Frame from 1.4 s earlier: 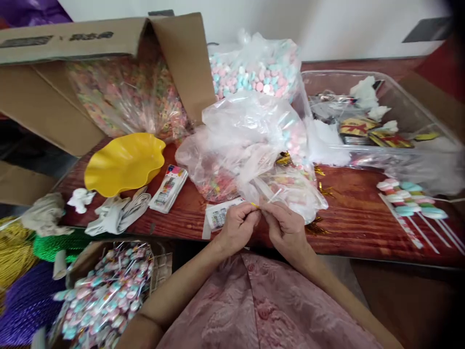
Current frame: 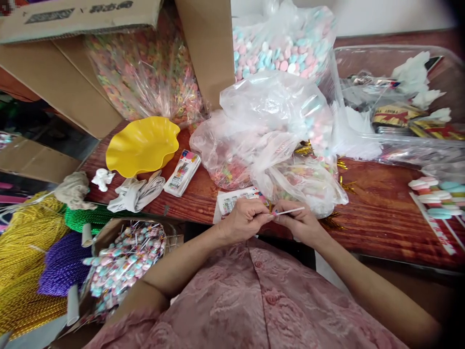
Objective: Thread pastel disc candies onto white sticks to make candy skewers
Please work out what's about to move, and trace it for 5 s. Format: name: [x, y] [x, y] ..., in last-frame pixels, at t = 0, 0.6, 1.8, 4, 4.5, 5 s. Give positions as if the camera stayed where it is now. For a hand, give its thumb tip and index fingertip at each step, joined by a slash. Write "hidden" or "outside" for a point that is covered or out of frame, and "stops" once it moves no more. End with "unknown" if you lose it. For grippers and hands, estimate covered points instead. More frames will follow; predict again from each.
wrapped pastel candy skewer: [264, 212] [246, 245] [243, 198] hidden hidden hidden
unwrapped pastel candy skewer: [432, 200] [432, 200] [432, 200] [342, 193] [294, 205] [284, 197]
left hand: [277, 217]/[268, 225] [274, 261]/[267, 254] [247, 208]/[253, 198] [244, 201]/[246, 202] [238, 201]/[241, 206] [241, 201]/[241, 203]
right hand: [273, 217]/[274, 222] [279, 252]/[274, 253] [253, 197]/[254, 205] [362, 214]/[362, 208] [325, 222]/[322, 217] [314, 216]/[310, 212]

